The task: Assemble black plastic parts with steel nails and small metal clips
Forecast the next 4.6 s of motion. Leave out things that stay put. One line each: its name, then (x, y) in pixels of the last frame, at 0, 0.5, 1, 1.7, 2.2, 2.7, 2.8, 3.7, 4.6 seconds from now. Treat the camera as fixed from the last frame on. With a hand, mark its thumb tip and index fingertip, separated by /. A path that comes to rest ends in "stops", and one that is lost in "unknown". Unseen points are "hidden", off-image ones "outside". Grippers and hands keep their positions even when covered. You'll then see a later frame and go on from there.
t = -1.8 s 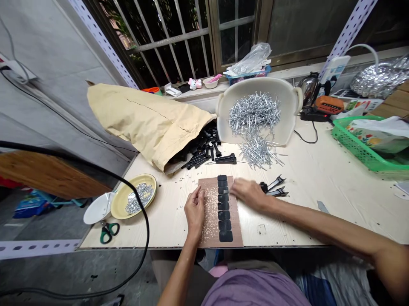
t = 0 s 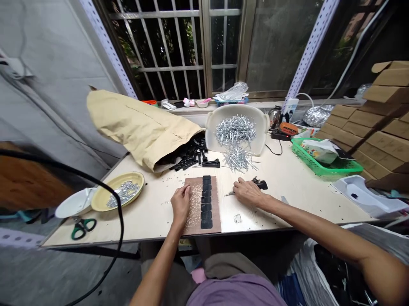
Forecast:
black plastic part with nail: (211, 162) (211, 162) (211, 162) (208, 164) (210, 167) (192, 183) (191, 188) (201, 189) (224, 186)
right hand: (238, 191)/(238, 194) (356, 171)/(353, 162) (266, 196)/(262, 193) (199, 168)/(201, 169) (201, 169)/(202, 170) (180, 182)/(175, 182) (175, 190)/(171, 190) (182, 189)/(183, 190) (208, 184)/(208, 186)

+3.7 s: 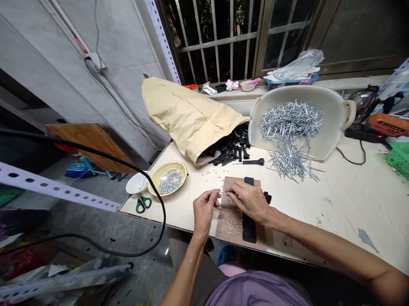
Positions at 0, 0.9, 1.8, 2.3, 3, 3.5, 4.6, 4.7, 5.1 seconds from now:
black plastic part with nail: (248, 196) (273, 195) (273, 197) (277, 204) (275, 214) (294, 210) stops
black plastic part with nail: (254, 162) (254, 162) (254, 162) (254, 162) (254, 162) (254, 162) (250, 171) (246, 177) (249, 183)
left hand: (218, 192)/(220, 191) (238, 195)/(236, 187) (234, 195)/(230, 188) (235, 196)/(231, 188) (235, 196)/(231, 189) (229, 195)/(228, 188) (216, 174)/(217, 176) (216, 175)/(218, 177) (223, 180)/(223, 181)
right hand: (229, 194)/(229, 194) (256, 191)/(255, 192) (259, 199)/(259, 202) (261, 207)/(262, 211) (259, 214)/(261, 218) (258, 175)/(256, 175) (240, 169)/(236, 168) (236, 176)/(230, 174) (237, 183)/(230, 179)

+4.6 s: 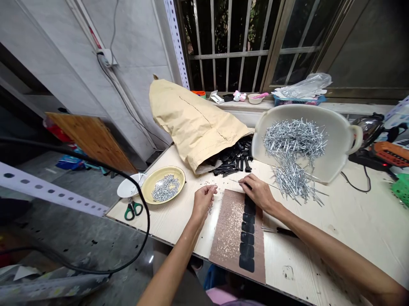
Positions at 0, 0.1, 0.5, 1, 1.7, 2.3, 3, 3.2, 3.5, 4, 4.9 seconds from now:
black plastic part with nail: (252, 186) (248, 193) (253, 201) (258, 205) (257, 209) (258, 211) (279, 211) (276, 233) (277, 240) (276, 255) (278, 248)
left hand: (217, 186)/(217, 188) (218, 189)/(219, 190) (225, 196)/(225, 196) (229, 199)/(231, 201) (229, 201)/(231, 204) (234, 202)/(234, 204) (236, 210)/(235, 201) stops
right hand: (242, 184)/(239, 182) (238, 192)/(232, 188) (240, 201)/(232, 195) (242, 202)/(240, 202) (241, 204)/(243, 206) (242, 204)/(243, 208) (265, 214)/(265, 218) (264, 230)/(263, 238) (263, 233)/(263, 239) (261, 248)/(263, 252) (261, 252)/(266, 256)

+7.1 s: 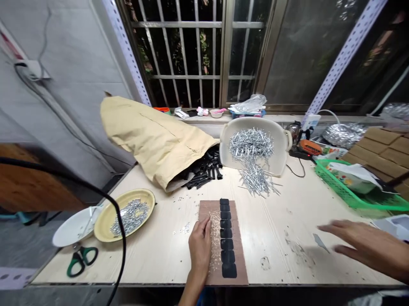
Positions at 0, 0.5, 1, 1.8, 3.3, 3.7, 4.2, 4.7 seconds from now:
bunch of black plastic parts: hidden (199, 178) (202, 188) (182, 202) (175, 209) (172, 205) (192, 201) (163, 212)
left hand: (210, 222)/(212, 217) (208, 223)/(210, 217) (208, 223)/(210, 217) (182, 202)/(185, 197) (183, 205)/(179, 200) (183, 203)/(180, 202) (194, 206)/(189, 197) (175, 207)/(175, 204)
right hand: (336, 244)/(322, 232) (202, 185)/(195, 176) (207, 193)/(203, 188) (191, 207)/(189, 205) (199, 181)/(198, 182) (201, 182)/(199, 182) (196, 191)/(199, 199) (205, 172)/(201, 174)

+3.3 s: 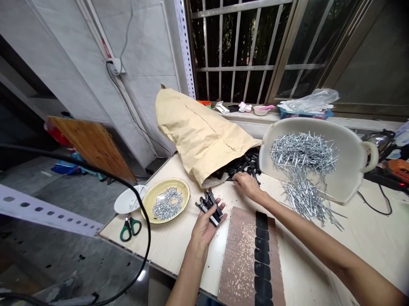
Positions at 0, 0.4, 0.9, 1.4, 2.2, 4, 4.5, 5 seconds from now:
bunch of black plastic parts: (210, 208) (208, 204) (230, 207) (200, 211) (205, 223) (198, 236) (233, 217) (252, 227)
steel nail: hidden hidden hidden hidden hidden hidden (291, 201) (277, 218)
left hand: (218, 206)/(215, 200) (220, 205)/(216, 203) (232, 213)/(228, 201) (213, 209)/(212, 205) (221, 227)/(212, 214) (216, 236)/(203, 224) (254, 228)/(245, 216) (262, 235)/(256, 224)
right hand: (235, 184)/(233, 184) (238, 185)/(235, 184) (237, 198)/(238, 206) (242, 174)/(237, 176) (226, 240)/(208, 225) (304, 200)/(299, 203) (294, 204)/(292, 205) (288, 218)/(281, 217)

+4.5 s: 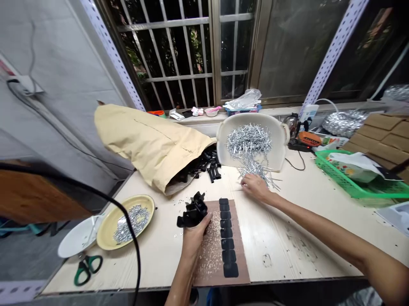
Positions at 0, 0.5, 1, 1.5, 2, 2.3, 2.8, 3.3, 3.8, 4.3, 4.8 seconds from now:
bunch of black plastic parts: (193, 212) (207, 213) (206, 217) (178, 212) (191, 209) (193, 206) (203, 207) (203, 207) (212, 205) (203, 208) (188, 200)
steel nail: (242, 183) (219, 198) hidden hidden hidden hidden hidden hidden hidden hidden hidden
steel nail: hidden hidden hidden (218, 187) (203, 194) hidden hidden hidden hidden hidden hidden
steel nail: hidden hidden hidden hidden hidden hidden hidden (249, 173) (217, 190) hidden hidden
steel nail: hidden hidden hidden hidden hidden hidden hidden hidden hidden (253, 213) (247, 191)
left hand: (210, 214)/(205, 207) (214, 217)/(210, 210) (211, 224)/(208, 214) (194, 211)/(192, 201) (206, 213)/(202, 207) (208, 210)/(204, 204) (216, 207)/(209, 202) (213, 212)/(207, 204) (215, 211)/(212, 203) (212, 212)/(206, 202) (205, 204)/(201, 202)
right hand: (244, 184)/(244, 185) (225, 196)/(223, 197) (214, 192)/(210, 187) (221, 188)/(220, 187) (206, 188)/(207, 171) (208, 193)/(204, 184) (243, 178)/(247, 183) (250, 172)/(249, 174) (222, 188)/(221, 188) (228, 180)/(227, 176) (250, 192)/(246, 190)

